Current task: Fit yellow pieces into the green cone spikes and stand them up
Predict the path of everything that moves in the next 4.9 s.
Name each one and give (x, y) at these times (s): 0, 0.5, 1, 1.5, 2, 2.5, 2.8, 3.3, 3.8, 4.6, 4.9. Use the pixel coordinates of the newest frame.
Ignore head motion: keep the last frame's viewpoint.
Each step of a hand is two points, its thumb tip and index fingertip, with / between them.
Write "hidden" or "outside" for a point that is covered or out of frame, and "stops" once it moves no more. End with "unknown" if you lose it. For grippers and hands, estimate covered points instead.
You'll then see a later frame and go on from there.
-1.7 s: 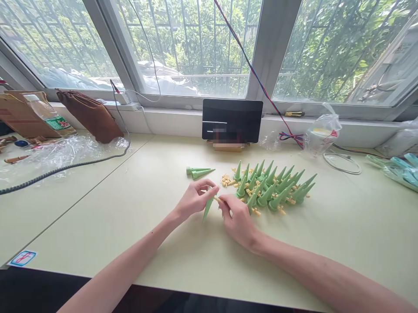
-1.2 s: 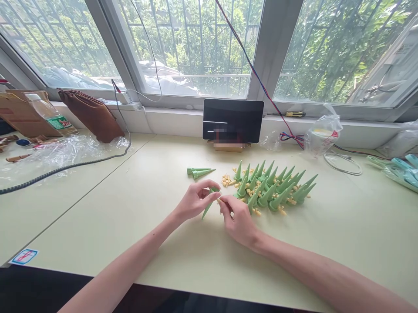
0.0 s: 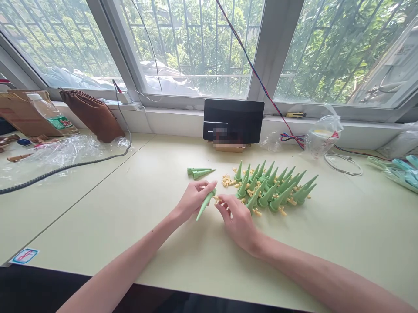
green cone spike: (206, 203) (206, 207) (206, 211) (207, 211) (212, 202) (213, 198) (214, 199) (214, 200) (214, 200) (219, 190) (220, 190)
left hand: (218, 182)/(212, 197) (220, 186)/(212, 198) (222, 190)/(213, 200) (221, 194)/(216, 201) (214, 180)/(205, 197) (218, 186)/(203, 210) (218, 187)/(208, 207) (218, 189)/(212, 200) (219, 194)/(215, 200) (221, 199)/(221, 197) (219, 202)/(225, 196)
right hand: (220, 206)/(215, 201) (220, 206)/(215, 210) (220, 206)/(218, 215) (220, 207)/(223, 218) (224, 205)/(221, 211) (225, 205)/(218, 209) (225, 207)/(218, 211) (223, 207)/(218, 212) (223, 206)/(219, 213) (225, 203)/(222, 210) (225, 202)/(222, 210)

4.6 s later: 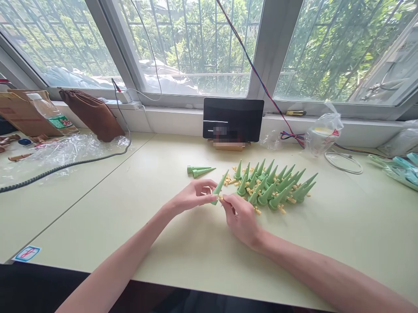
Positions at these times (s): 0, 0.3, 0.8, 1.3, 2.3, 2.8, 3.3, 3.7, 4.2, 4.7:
left hand: (220, 197)/(221, 195) (219, 200)/(225, 195) (218, 200)/(224, 198) (218, 200)/(225, 196) (219, 196)/(220, 199) (219, 199)/(224, 198) (218, 199)/(224, 196) (219, 200)/(218, 205) (218, 201)/(224, 198) (218, 201)/(223, 198)

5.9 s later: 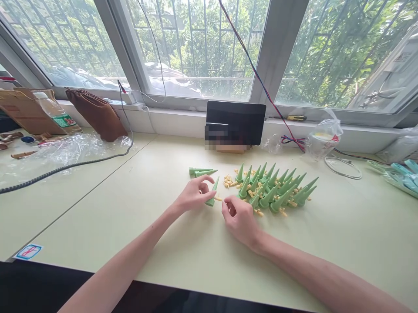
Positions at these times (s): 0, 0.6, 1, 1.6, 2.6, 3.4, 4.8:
green cone spike: (213, 193) (211, 203) (211, 204) (211, 206) (210, 206) (210, 206) (216, 192)
small yellow plastic valve: (219, 199) (218, 207) (218, 207) (217, 207) (218, 208) (218, 208) (221, 196)
left hand: (216, 192)/(215, 187) (213, 200)/(216, 199) (214, 184)/(204, 196) (215, 186)/(204, 196) (212, 183)/(204, 195) (216, 187)/(213, 192) (219, 189)/(222, 188)
right hand: (225, 204)/(223, 209) (224, 208)/(223, 214) (224, 205)/(226, 222) (221, 207)/(225, 223) (229, 186)/(225, 186) (226, 204)/(220, 209) (230, 210)/(227, 210)

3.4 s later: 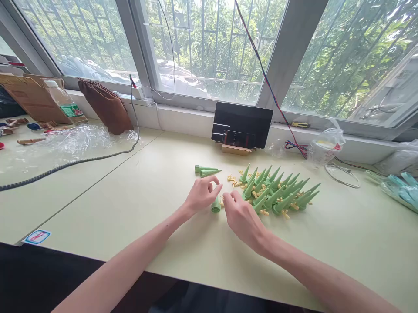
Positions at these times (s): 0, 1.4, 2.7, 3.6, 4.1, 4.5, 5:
green cone spike: (216, 203) (222, 190) (225, 195) stops
small yellow plastic valve: (223, 205) (227, 195) (229, 200) (231, 202) stops
left hand: (222, 186)/(219, 190) (225, 188)/(228, 187) (229, 193)/(234, 190) (234, 194)/(235, 185) (234, 193)/(234, 184) (233, 194)/(235, 185) (234, 196)/(236, 187)
right hand: (231, 203)/(226, 207) (236, 209)/(232, 208) (236, 206)/(232, 206) (236, 206)/(232, 207) (237, 205)/(232, 204) (236, 205)/(232, 206) (235, 204)/(233, 213)

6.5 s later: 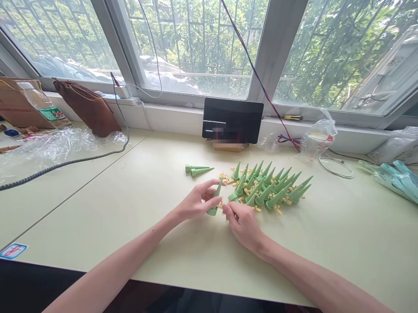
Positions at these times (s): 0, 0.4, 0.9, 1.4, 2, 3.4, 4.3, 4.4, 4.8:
left hand: (223, 197)/(226, 188) (222, 194)/(225, 184) (223, 199)/(227, 187) (224, 199)/(227, 188) (224, 203)/(228, 195) stops
right hand: (225, 206)/(228, 221) (223, 207)/(222, 207) (225, 206)/(228, 221) (221, 208)/(225, 218) (225, 207)/(230, 224) stops

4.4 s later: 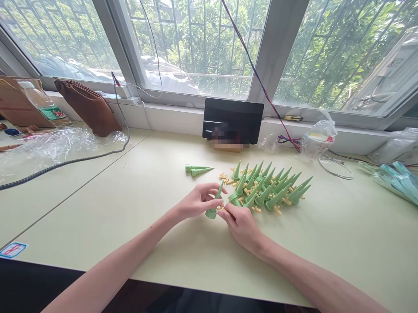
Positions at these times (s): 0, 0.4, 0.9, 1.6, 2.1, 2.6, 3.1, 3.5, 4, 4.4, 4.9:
green cone spike: (215, 203) (216, 203) (216, 203) (217, 204) (218, 203) (218, 204) (218, 199) (221, 196) (220, 192) (220, 185) (230, 190)
small yellow plastic valve: (219, 209) (220, 209) (222, 208) (223, 207) (223, 206) (223, 207) (224, 206) (226, 204) (225, 199) (226, 188) hidden
small yellow plastic screw: (223, 210) (223, 209) (224, 209) (225, 209) (225, 207) (225, 208) (227, 208) (228, 207) (227, 201) (229, 189) hidden
left hand: (224, 201)/(227, 195) (225, 203)/(228, 197) (225, 205)/(229, 199) (224, 205)/(228, 202) (225, 202)/(230, 199) (225, 197)/(230, 199) (224, 192)/(227, 195) (226, 197)/(228, 198) (221, 195)/(219, 199) (222, 190)/(220, 191) (225, 198)/(230, 191)
right hand: (220, 209)/(231, 222) (222, 209)/(229, 224) (223, 209)/(230, 224) (223, 209)/(231, 225) (223, 208)/(233, 224) (221, 209)/(233, 225) (219, 212)/(237, 225) (216, 220)/(233, 232) (216, 219)/(233, 232) (216, 218)/(232, 233) (217, 218)/(233, 230)

